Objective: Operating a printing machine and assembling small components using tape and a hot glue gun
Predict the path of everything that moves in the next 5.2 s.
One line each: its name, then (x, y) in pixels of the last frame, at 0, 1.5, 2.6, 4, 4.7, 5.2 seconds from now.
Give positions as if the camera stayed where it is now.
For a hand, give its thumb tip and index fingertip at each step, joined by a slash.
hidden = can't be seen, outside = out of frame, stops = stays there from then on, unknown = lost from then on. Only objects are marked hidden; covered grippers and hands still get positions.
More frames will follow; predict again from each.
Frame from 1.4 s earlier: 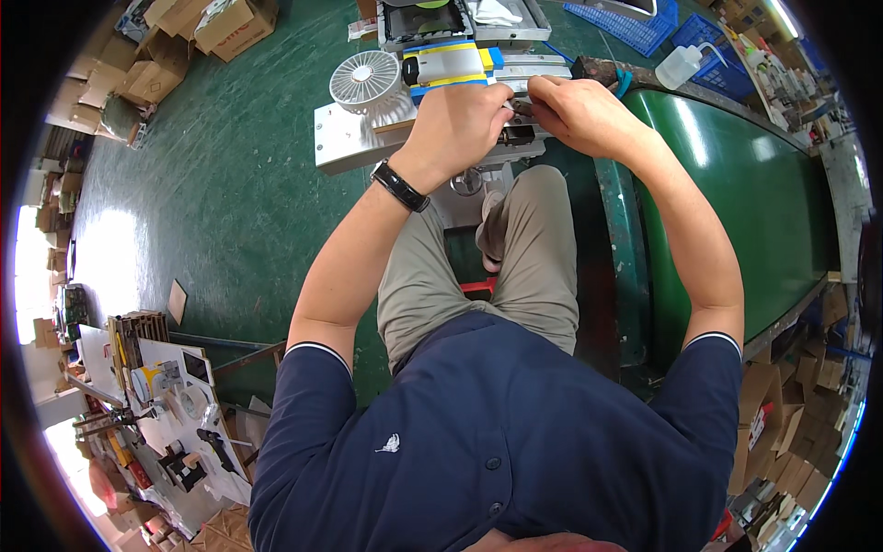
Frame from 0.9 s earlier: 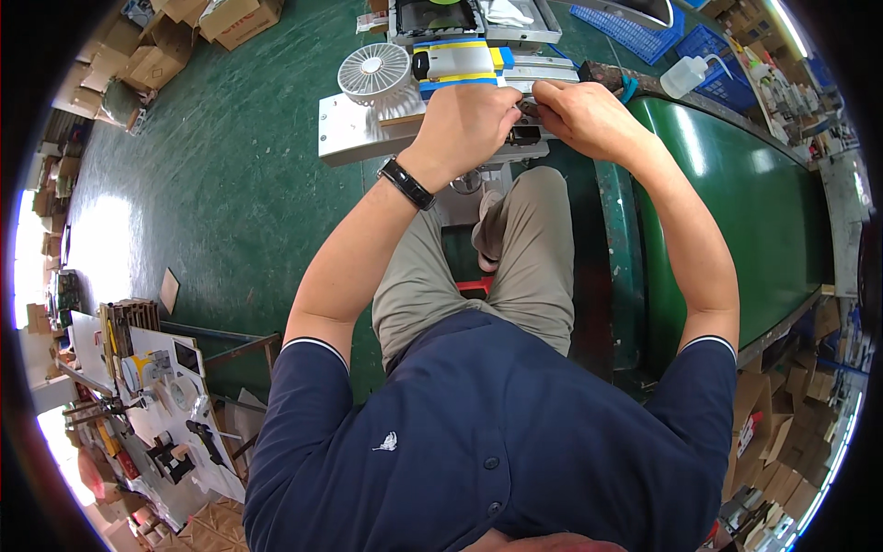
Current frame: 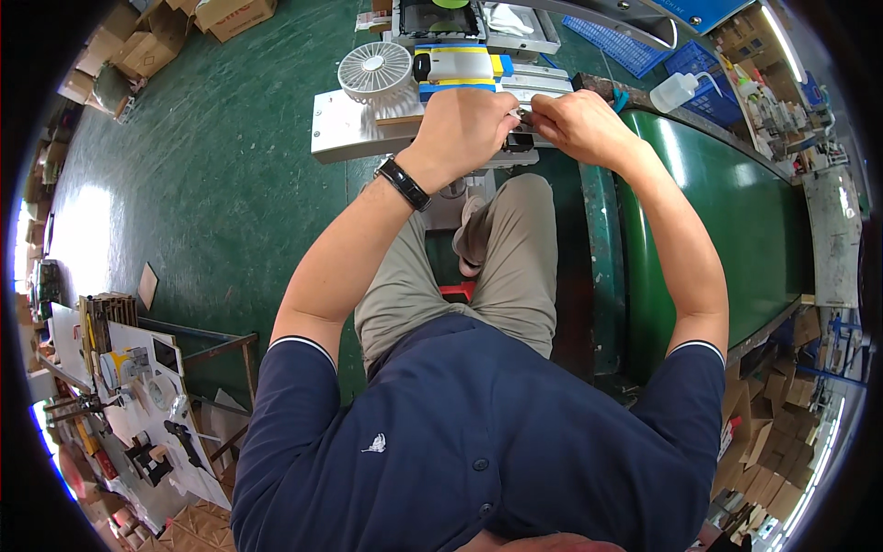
teal T-handle hex key: (620, 98) (620, 98) (648, 105) (557, 85) (555, 86) (574, 74)
right hand: (538, 121)/(552, 119) (544, 120)/(558, 120) (654, 105)/(649, 96) (569, 95)/(552, 82) (554, 94)/(548, 79) (575, 91)/(565, 82)

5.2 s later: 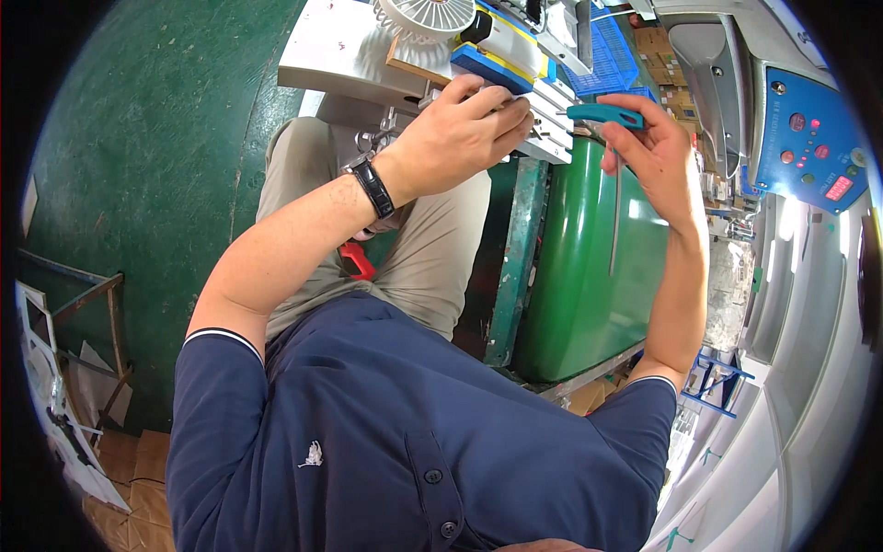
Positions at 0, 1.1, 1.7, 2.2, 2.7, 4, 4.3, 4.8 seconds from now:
teal T-handle hex key: (606, 115) (574, 121) stops
left hand: (505, 133)/(526, 119) (503, 131)/(526, 117) (506, 130)/(524, 119) (510, 132)/(520, 122) (465, 140)/(490, 116) (416, 103)/(443, 70) stops
right hand: (600, 131)/(592, 115) (595, 125)/(573, 116) (583, 127)/(577, 109) (587, 132)/(582, 120) (592, 133)/(573, 117) (591, 126)/(587, 105) (586, 132)/(590, 114) (580, 131)/(591, 122)

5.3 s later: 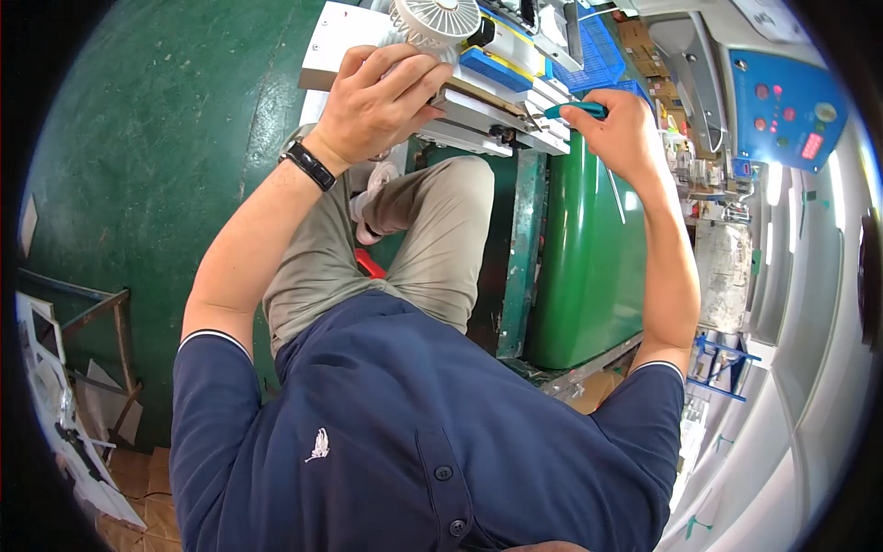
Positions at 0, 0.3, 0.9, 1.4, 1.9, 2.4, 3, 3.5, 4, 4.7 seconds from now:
teal T-handle hex key: (577, 109) (574, 108) (652, 140) (628, 143) (568, 88) (553, 95) (578, 106) stops
left hand: (431, 104)/(456, 70) (422, 108)/(443, 69) (393, 80)/(398, 43) (356, 80)/(348, 47) (311, 119)/(300, 89) (306, 123)/(297, 94) (364, 41)/outside (363, 56)/(331, 8) (425, 47)/outside (409, 34)/outside
right hand: (568, 113)/(583, 117) (563, 115)/(576, 116) (639, 138)/(626, 140) (619, 141)/(613, 130) (567, 92)/(558, 84) (565, 94)/(549, 86) (634, 115)/(645, 113) (736, 112)/(760, 122) (571, 162)/(593, 149) (552, 159)/(571, 144)

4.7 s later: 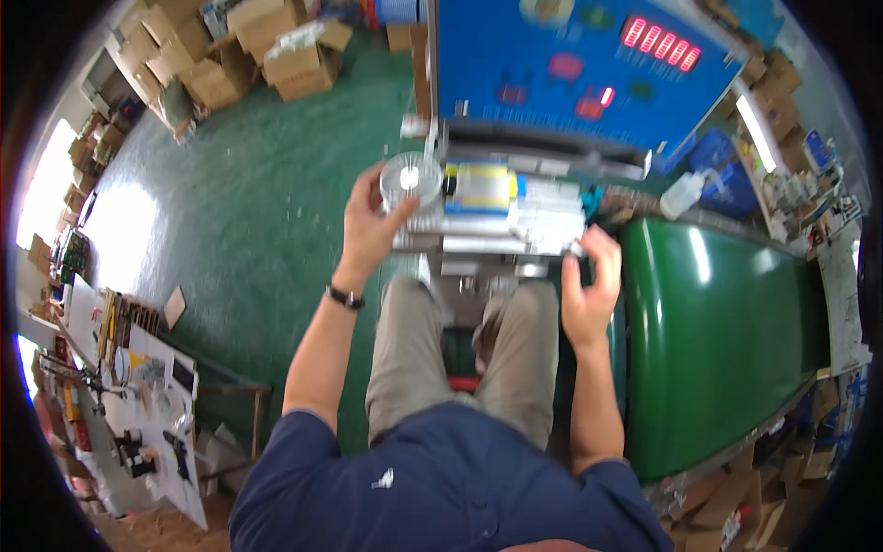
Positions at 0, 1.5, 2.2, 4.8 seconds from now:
roll of clear tape: (177, 404) (170, 414) (417, 389) (150, 385)
left hand: (416, 207)/(388, 168) (192, 411)/(182, 423) (403, 420)/(394, 382) (187, 405)/(172, 403)
right hand: (568, 267)/(577, 246) (408, 401)/(393, 395) (458, 390)/(430, 363) unknown

